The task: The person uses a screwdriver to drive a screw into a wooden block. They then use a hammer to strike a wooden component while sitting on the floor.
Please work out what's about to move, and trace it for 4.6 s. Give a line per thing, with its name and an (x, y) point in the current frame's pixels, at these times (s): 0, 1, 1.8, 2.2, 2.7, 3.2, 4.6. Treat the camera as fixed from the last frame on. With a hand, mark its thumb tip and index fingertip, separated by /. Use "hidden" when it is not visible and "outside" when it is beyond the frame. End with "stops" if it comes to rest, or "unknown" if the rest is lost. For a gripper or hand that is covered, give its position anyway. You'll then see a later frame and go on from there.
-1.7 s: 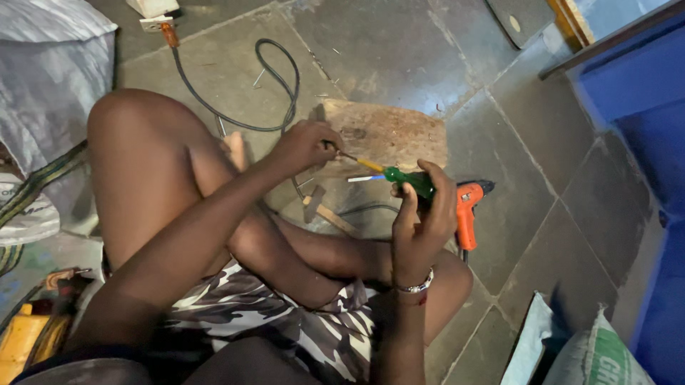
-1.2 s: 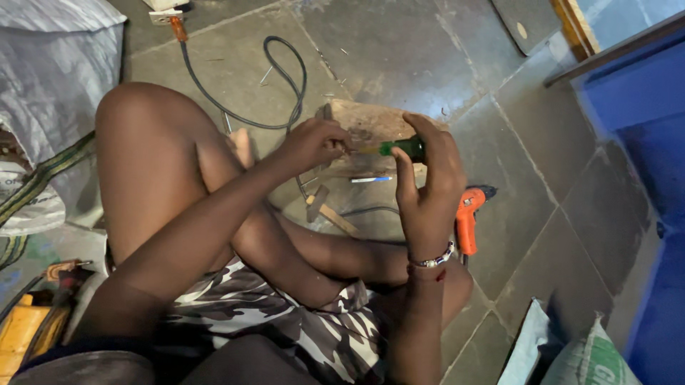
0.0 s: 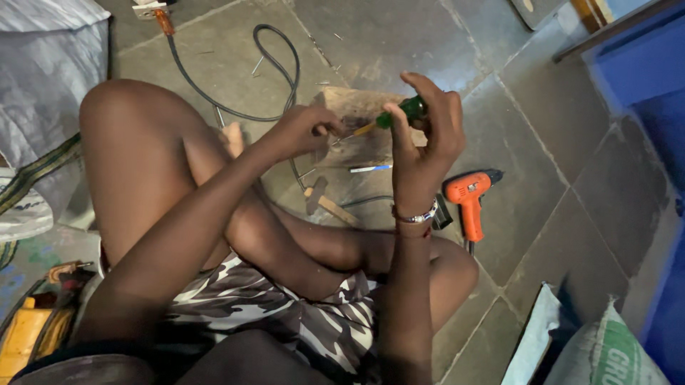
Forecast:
green-handled screwdriver with yellow shaft: (382, 122) (379, 119) (385, 122) (385, 123) (377, 116) (380, 121) (411, 137)
right hand: (386, 104)/(408, 75) (376, 111)/(404, 72) (403, 118)/(424, 82) (403, 118)/(427, 73) (374, 104)/(400, 69) (387, 110)/(411, 79) (433, 131)/(467, 113)

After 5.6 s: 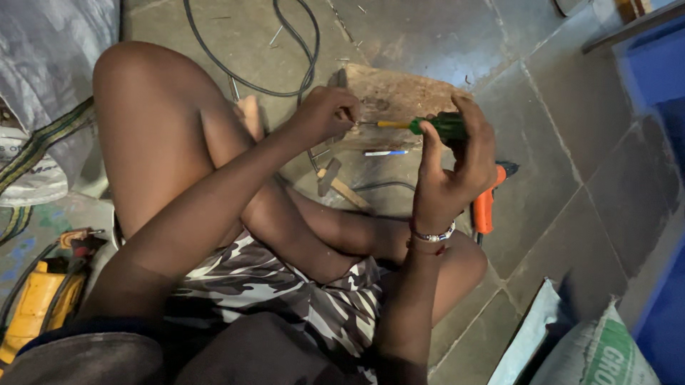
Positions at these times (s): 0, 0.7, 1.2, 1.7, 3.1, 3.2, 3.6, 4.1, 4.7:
green-handled screwdriver with yellow shaft: (412, 125) (409, 126) (411, 122) (415, 125) (451, 119) stops
hammer with wooden handle: (341, 188) (341, 188) (341, 188) (341, 188) (343, 189) (347, 187) (436, 176) (443, 175) (407, 166)
left hand: (350, 125)/(353, 116) (353, 119)/(360, 113) (351, 126)/(363, 118) (349, 125)/(359, 119) (352, 130)/(366, 105) (346, 135)/(371, 90) (342, 143)/(351, 70) (340, 143)/(352, 74) (357, 130)/(359, 118)
right hand: (422, 118)/(459, 98) (414, 123)/(446, 97) (424, 120)/(449, 84) (424, 118)/(466, 87) (352, 193)/(356, 186) (360, 189)/(362, 186) (423, 201)/(413, 196) (427, 188)/(418, 192) (397, 178)/(392, 180)

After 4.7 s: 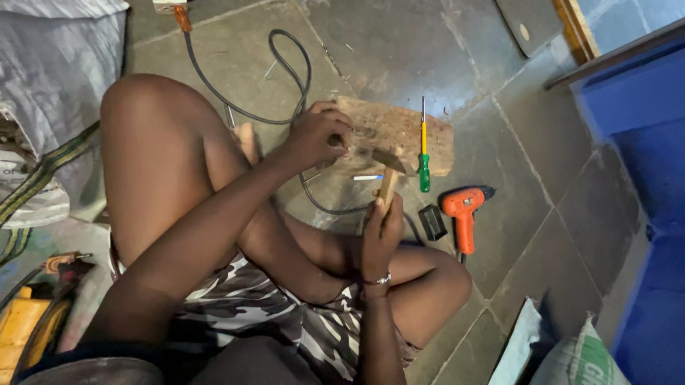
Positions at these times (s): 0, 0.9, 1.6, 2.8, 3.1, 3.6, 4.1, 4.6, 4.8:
hammer with wooden handle: (387, 185) (379, 174) (438, 215) (344, 177) (400, 177) (403, 182) (409, 187) (410, 190) (421, 182)
left hand: (343, 155)/(344, 144) (325, 161)/(343, 101) (314, 138)/(337, 110) (324, 120)/(337, 109) (324, 133)/(342, 110) (342, 162)/(348, 154) (338, 158)/(343, 153) (334, 148)/(344, 139) (325, 158)/(347, 115)
right hand: (380, 198)/(375, 200) (372, 189)/(371, 190) (399, 210)/(427, 202) (369, 203)/(374, 196) (382, 192)/(380, 197) (384, 197)/(382, 205) (389, 201)/(387, 203) (395, 198)/(386, 205) (408, 197)/(400, 197)

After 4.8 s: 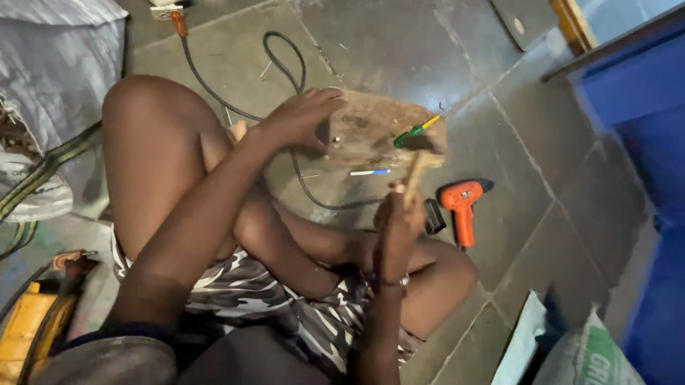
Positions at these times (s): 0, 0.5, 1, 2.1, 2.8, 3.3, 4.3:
green-handled screwdriver with yellow shaft: (422, 127) (422, 127) (422, 127) (428, 127) (390, 143) stops
hammer with wooden handle: (415, 173) (381, 164) (449, 172) (370, 116) stops
left hand: (322, 153)/(342, 108) (321, 122)/(343, 88) (323, 109)/(339, 86) (320, 117)/(336, 102) (329, 134)/(345, 126) (334, 140)/(346, 136) (325, 140)/(344, 139)
right hand: (404, 189)/(397, 189) (364, 176)/(362, 182) (407, 169)/(413, 169) (418, 147)/(426, 141) (427, 147)/(426, 139) (418, 147)/(420, 138) (425, 148)/(429, 142)

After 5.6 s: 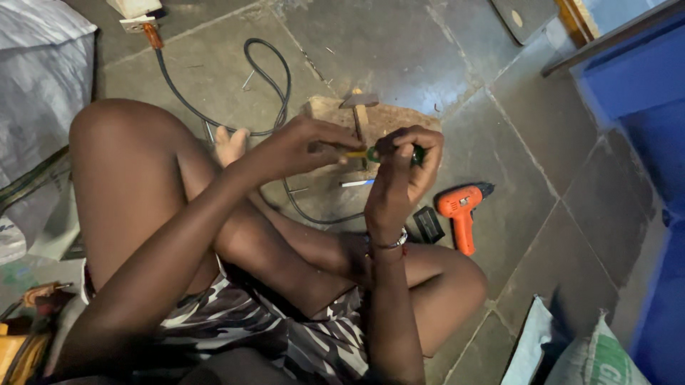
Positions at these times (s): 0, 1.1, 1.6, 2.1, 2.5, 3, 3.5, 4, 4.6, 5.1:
green-handled screwdriver with yellow shaft: (370, 154) (362, 156) (361, 157) (361, 158) (360, 158) (359, 156) (353, 147) (359, 148) (341, 135) (349, 137)
left hand: (343, 160)/(360, 142) (351, 161)/(361, 155) (351, 161)/(362, 154) (349, 161)/(360, 154) (349, 161)/(362, 152) (349, 160)/(361, 150) (344, 149)/(349, 138) (347, 151)/(356, 141) (312, 133)/(321, 123) (306, 135)/(321, 128)
right hand: (404, 145)/(401, 144) (402, 148)/(394, 157) (399, 153)/(390, 156) (400, 156)/(389, 157) (397, 155)/(387, 158) (396, 155)/(385, 157) (380, 136)/(373, 140) (390, 133)/(380, 137) (357, 122)/(362, 121) (369, 128)/(378, 124)

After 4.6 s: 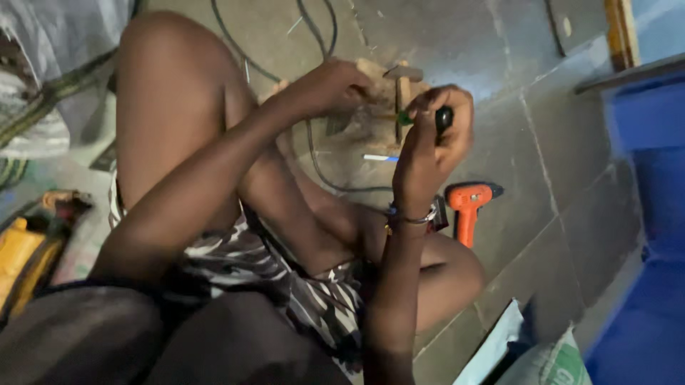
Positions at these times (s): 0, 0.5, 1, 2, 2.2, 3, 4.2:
green-handled screwdriver with yellow shaft: (402, 118) (410, 121) (456, 166) (437, 148) (433, 147) (428, 143) (420, 136)
left hand: (352, 106)/(363, 98) (347, 107)/(365, 103) (333, 138)/(345, 129) (358, 123)/(370, 116) (359, 121)/(370, 117) (359, 120)/(371, 118) (397, 136)/(411, 127)
right hand: (423, 108)/(429, 108) (435, 117)/(443, 115) (511, 170)/(516, 169) (476, 169)/(490, 158) (472, 167)/(486, 161) (463, 165)/(480, 161) (429, 137)/(431, 142)

